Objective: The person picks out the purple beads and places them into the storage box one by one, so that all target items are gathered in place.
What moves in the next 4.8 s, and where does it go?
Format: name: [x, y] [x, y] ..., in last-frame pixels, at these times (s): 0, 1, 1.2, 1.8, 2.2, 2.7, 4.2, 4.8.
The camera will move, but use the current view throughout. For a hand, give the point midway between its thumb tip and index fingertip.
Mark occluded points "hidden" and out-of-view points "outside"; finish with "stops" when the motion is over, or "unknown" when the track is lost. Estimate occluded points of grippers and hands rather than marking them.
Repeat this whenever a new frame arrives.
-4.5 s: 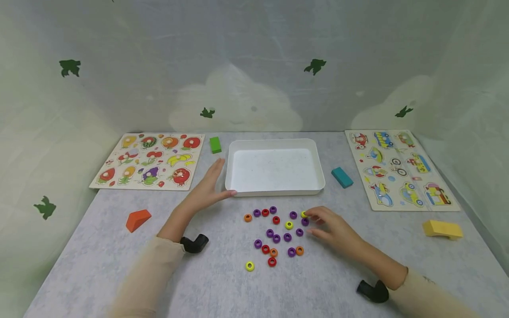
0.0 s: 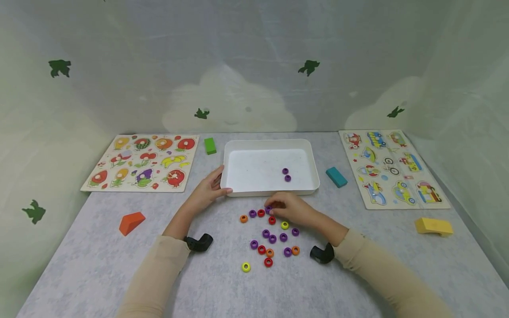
purple bead: [269, 210] [281, 177] stops
purple bead: [252, 214] [252, 214] [252, 214] [252, 214] [253, 213] [280, 172] [287, 175] [287, 175]
purple bead: [295, 232] [295, 232] [295, 232] [295, 232] [295, 232] [295, 232] [295, 232] [295, 205]
right hand: [260, 209] [271, 176] [266, 175] [244, 211] [244, 213] [271, 173] [285, 230] [286, 206]

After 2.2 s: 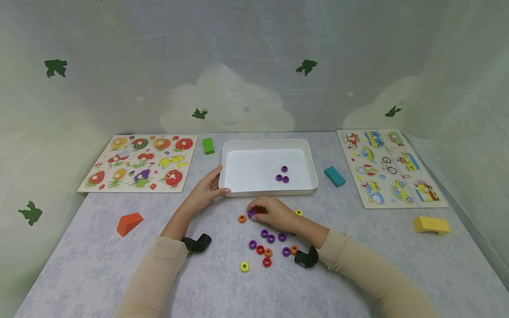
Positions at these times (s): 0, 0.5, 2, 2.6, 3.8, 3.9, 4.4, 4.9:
purple bead: [251, 213] [278, 171] [284, 175] stops
purple bead: [293, 232] [293, 232] [293, 232] [293, 204] [291, 175] stops
right hand: [242, 213] [270, 173] [283, 230] [284, 205] [273, 174] [273, 179] [271, 226] [273, 237]

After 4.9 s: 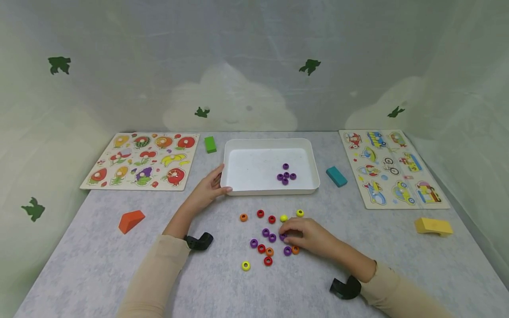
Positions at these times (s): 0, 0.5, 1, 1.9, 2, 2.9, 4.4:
purple bead: [283, 236] [290, 181] [290, 178] [293, 182] stops
purple bead: [272, 238] [272, 238] [272, 238] [272, 238] [272, 238] [283, 184] [286, 179]
right hand: [274, 237] [282, 182] [280, 179] [267, 224] [265, 232] [275, 186] [263, 215]

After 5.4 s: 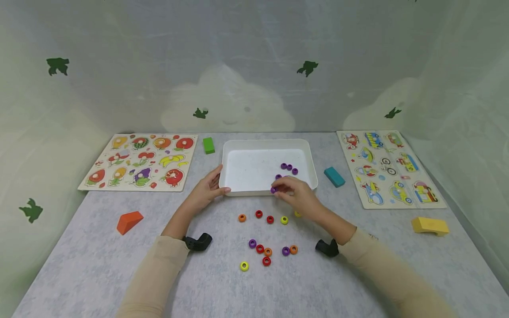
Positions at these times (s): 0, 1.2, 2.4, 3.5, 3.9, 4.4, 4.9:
purple bead: [274, 190] hidden [288, 184] stops
purple bead: [285, 251] [285, 251] [281, 205] [287, 174] stops
purple bead: [252, 244] [252, 244] [252, 244] [252, 244] [252, 244] [252, 244] [262, 205]
right hand: [266, 192] [277, 187] [272, 207] [274, 174] [253, 213] [242, 245] [253, 207]

